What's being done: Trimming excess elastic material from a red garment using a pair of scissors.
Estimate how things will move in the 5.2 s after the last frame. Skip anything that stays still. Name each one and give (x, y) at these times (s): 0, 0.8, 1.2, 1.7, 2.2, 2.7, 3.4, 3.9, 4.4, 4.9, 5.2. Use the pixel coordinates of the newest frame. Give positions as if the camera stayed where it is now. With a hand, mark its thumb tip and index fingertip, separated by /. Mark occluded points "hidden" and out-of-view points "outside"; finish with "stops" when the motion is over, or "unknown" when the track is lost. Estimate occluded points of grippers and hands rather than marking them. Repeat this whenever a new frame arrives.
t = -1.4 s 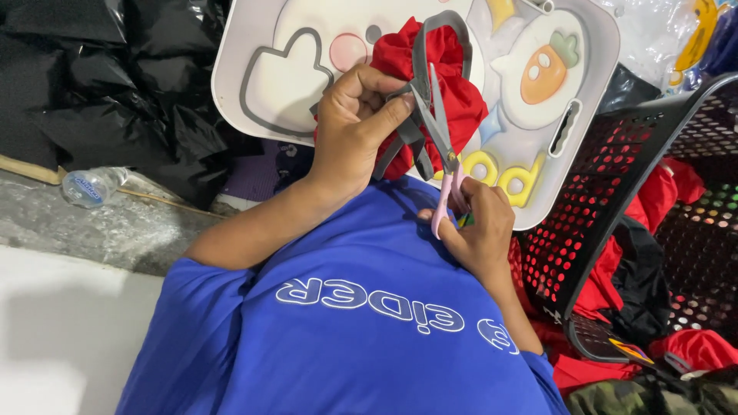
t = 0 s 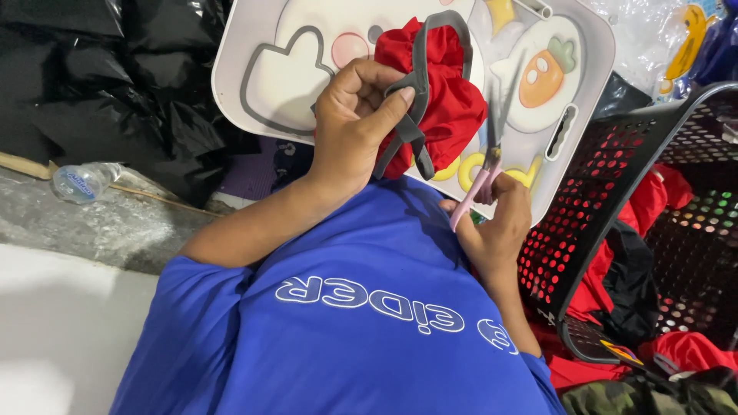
red garment with gray elastic: (429, 95) (412, 95) (412, 93) (412, 90) (410, 86) (404, 77) (407, 70) (407, 72) (402, 78) stops
pink-handled scissors: (492, 156) (494, 155) (525, 159) (477, 166) (462, 162) (453, 161) (459, 152) (450, 160) (463, 153) (500, 151) (505, 152)
left hand: (410, 92)/(401, 85) (404, 102)/(395, 92) (404, 101)/(395, 86) (406, 96)/(395, 82) (405, 91)/(387, 79) (401, 82)/(378, 78) (400, 80)/(378, 77) (402, 89)/(381, 82) (405, 105)/(389, 90) stops
right hand: (442, 201)/(485, 193) (479, 187)/(522, 185) (475, 191)/(526, 201) (461, 190)/(486, 207) (442, 192)/(469, 206) (429, 196)/(463, 209) (423, 196)/(467, 193) (424, 196)/(463, 201) (466, 186)/(478, 197) (467, 175)/(508, 204) (458, 192)/(504, 184)

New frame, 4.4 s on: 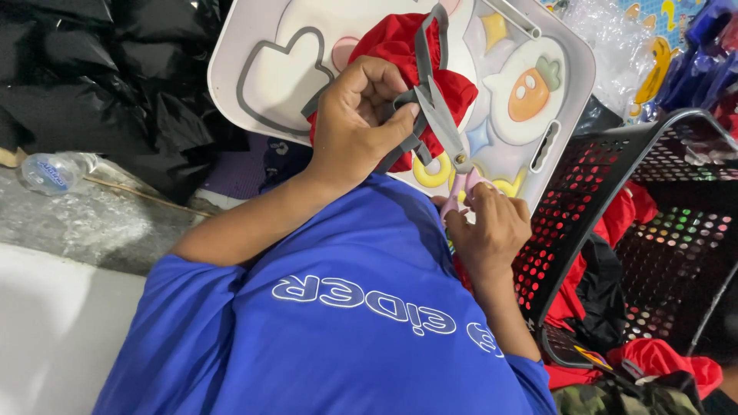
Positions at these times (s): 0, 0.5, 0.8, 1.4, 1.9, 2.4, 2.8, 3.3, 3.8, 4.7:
red garment with gray elastic: (415, 83) (412, 86) (414, 84) (420, 84) (419, 84) (418, 84) (418, 85) (421, 82) (444, 70) (472, 70)
pink-handled scissors: (461, 160) (496, 161) (501, 161) (455, 162) (455, 160) (453, 161) (454, 160) (490, 158) (531, 142) (507, 138)
left hand: (415, 110)/(402, 94) (415, 110)/(404, 96) (418, 109)/(406, 96) (419, 108)/(407, 94) (420, 107)/(405, 93) (420, 105)/(404, 96) (419, 105)/(403, 98) (417, 99)/(405, 81) (424, 108)/(441, 43) (452, 90)/(466, 43)
right hand: (462, 193)/(474, 203) (463, 182)/(502, 212) (454, 199)/(499, 192) (425, 199)/(465, 200) (431, 199)/(464, 197) (422, 201)/(462, 210) (432, 193)/(462, 210) (443, 203)/(485, 194) (494, 181)/(523, 179) (505, 183)/(519, 151)

